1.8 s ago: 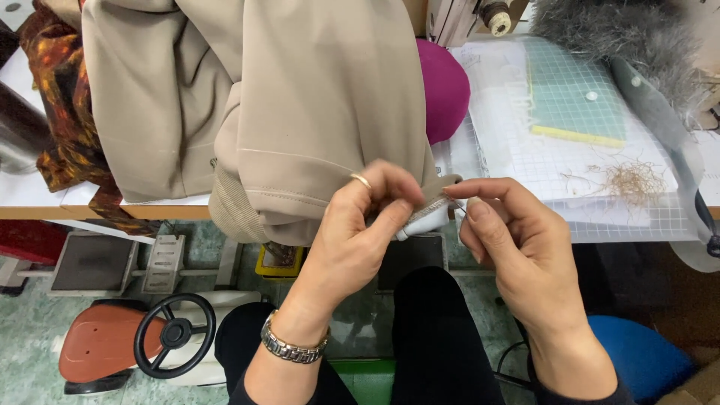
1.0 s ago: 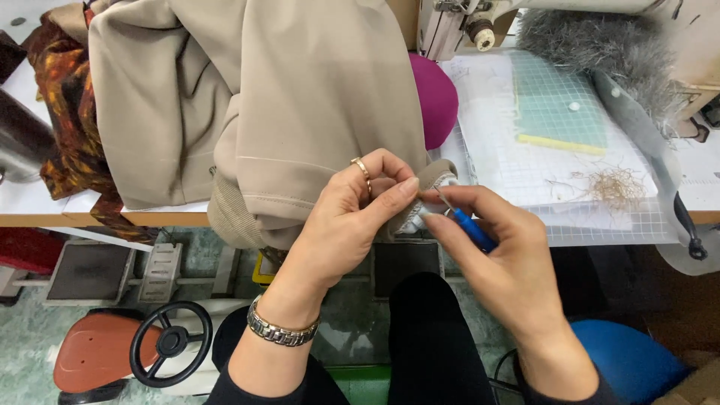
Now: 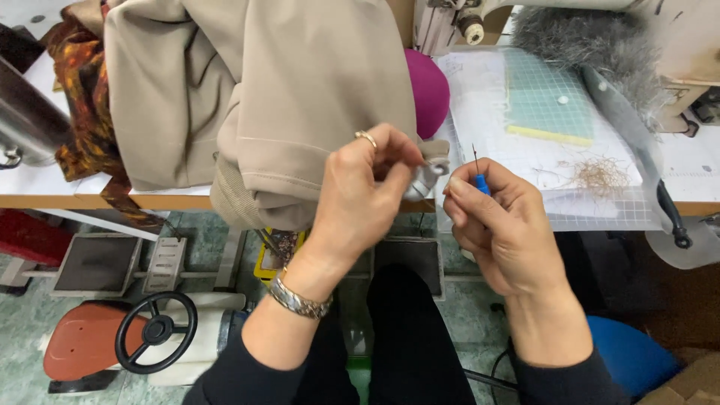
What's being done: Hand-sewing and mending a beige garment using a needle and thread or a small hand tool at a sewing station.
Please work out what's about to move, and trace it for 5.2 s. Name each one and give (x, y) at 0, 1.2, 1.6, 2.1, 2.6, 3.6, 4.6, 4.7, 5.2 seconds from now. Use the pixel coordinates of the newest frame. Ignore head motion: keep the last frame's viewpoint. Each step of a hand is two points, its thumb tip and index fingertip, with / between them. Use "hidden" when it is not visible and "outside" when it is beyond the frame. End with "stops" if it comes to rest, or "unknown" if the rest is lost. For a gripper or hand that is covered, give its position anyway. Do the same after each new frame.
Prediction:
beige garment: (287, 104) (308, 1) (285, 45) (280, 63) stops
blue seam ripper: (480, 182) outside (480, 48) (469, 61) (467, 92) (463, 151) (458, 149) stops
left hand: (403, 165)/(417, 167) (466, 65)/(480, 58) (445, 126)/(435, 134) (427, 138)/(414, 147) (421, 119)/(417, 129) (415, 132)/(413, 141) stops
right hand: (459, 180)/(458, 187) (544, 53)/(539, 69) (469, 99)/(467, 117) (466, 95)/(456, 108) (443, 158)/(432, 161) (448, 178)/(438, 167) stops

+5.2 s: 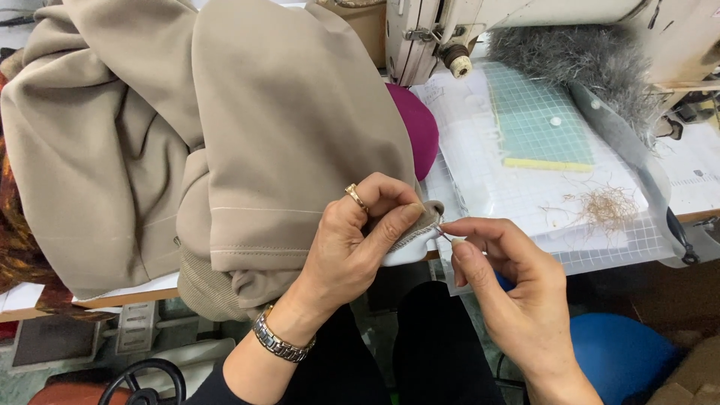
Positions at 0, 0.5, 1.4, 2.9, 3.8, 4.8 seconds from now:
blue seam ripper: (493, 270) (493, 274) (492, 271) (482, 128) (437, 188) (437, 188)
red thread snips: (418, 245) (418, 245) (418, 245) (418, 245) hidden (473, 226)
left hand: (417, 208)/(415, 216) (416, 210)/(414, 218) (416, 211)/(414, 218) (414, 197)/(409, 207) (385, 164)/(390, 170) (418, 187)/(416, 191)
right hand: (458, 246)/(445, 232) (455, 251)/(445, 234) (457, 251)/(443, 235) (479, 133)/(477, 122) (379, 235)/(384, 214) (447, 231)/(460, 223)

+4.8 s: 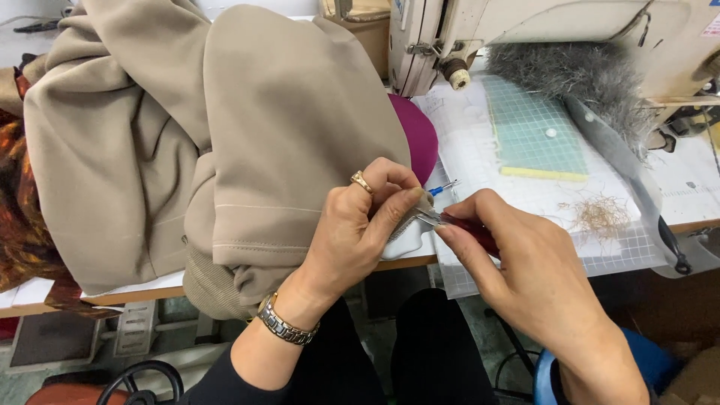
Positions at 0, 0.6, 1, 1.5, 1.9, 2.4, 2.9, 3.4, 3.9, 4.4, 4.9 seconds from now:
blue seam ripper: (436, 190) (436, 190) (436, 190) (436, 190) (436, 190) (450, 194) (465, 199) (485, 215) (473, 268) (461, 270) (453, 265)
red thread snips: (468, 230) (477, 209) (589, 177) (631, 174) (498, 146) (508, 153) stops
left hand: (417, 192)/(415, 196) (419, 201)/(421, 203) (414, 199)/(413, 201) (412, 199)/(412, 202) (401, 209)/(401, 209) (392, 211)/(400, 203) (407, 254)/(398, 219) (376, 200)/(372, 220) (373, 215)/(384, 241) (376, 220)/(388, 246) (384, 221)/(388, 247)
right hand: (444, 235)/(456, 228) (432, 218)/(434, 205) (540, 188)/(541, 193) (594, 179)/(588, 162) (494, 157)/(506, 153) (443, 219)/(426, 209) (459, 214)/(456, 191) (453, 215)/(444, 207) (436, 247)/(420, 211) (426, 254)/(411, 219) (422, 247)/(408, 215)

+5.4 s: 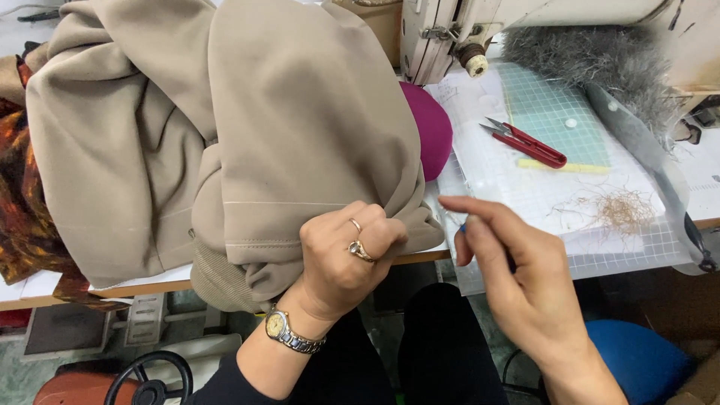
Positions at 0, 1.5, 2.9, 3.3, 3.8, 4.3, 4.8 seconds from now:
blue seam ripper: (465, 228) (471, 267) hidden hidden (471, 274) (458, 267) (464, 267)
left hand: (383, 212)/(390, 240) (398, 221)/(396, 232) (406, 221)/(415, 225) (390, 217)/(390, 237) (387, 220)/(388, 244) (393, 221)/(388, 247) (397, 220)/(387, 245)
right hand: (473, 223)/(445, 202) (438, 244)/(429, 215) (431, 219)/(412, 216) (442, 225)/(421, 215) (434, 248)/(415, 220) (427, 241)/(410, 219) (430, 222)/(408, 219)

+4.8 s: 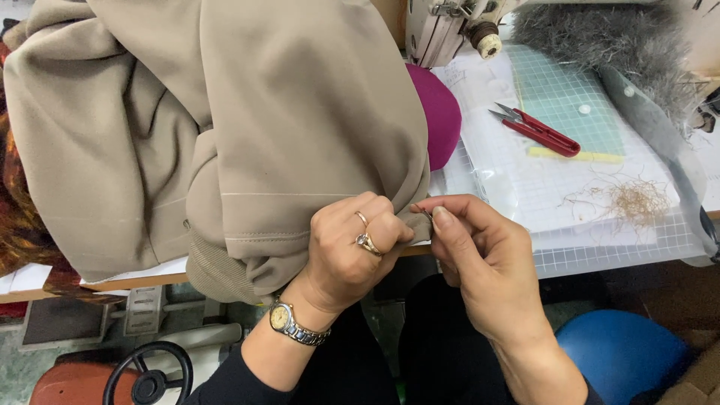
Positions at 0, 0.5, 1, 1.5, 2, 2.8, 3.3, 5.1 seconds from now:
beige garment: (252, 124) (255, 124) (254, 124) (253, 124) (253, 123) (252, 123) (264, 109) (394, 142)
blue seam ripper: (477, 263) (483, 263) (490, 264) (486, 262) (477, 257) (472, 234) (627, 156) hidden
left hand: (404, 212)/(393, 238) (396, 212)/(394, 243) (408, 219)/(402, 242) (426, 229)/(399, 246) (412, 220)/(398, 243) (411, 218)/(397, 244) (418, 214)/(405, 241) (384, 184)/(376, 179)
right hand: (439, 213)/(415, 210) (531, 169)/(506, 171) (448, 243)/(426, 217) (443, 245)/(425, 220) (435, 235)/(420, 218) (427, 229)/(423, 219) (586, 147)/(586, 156) outside/(702, 194)

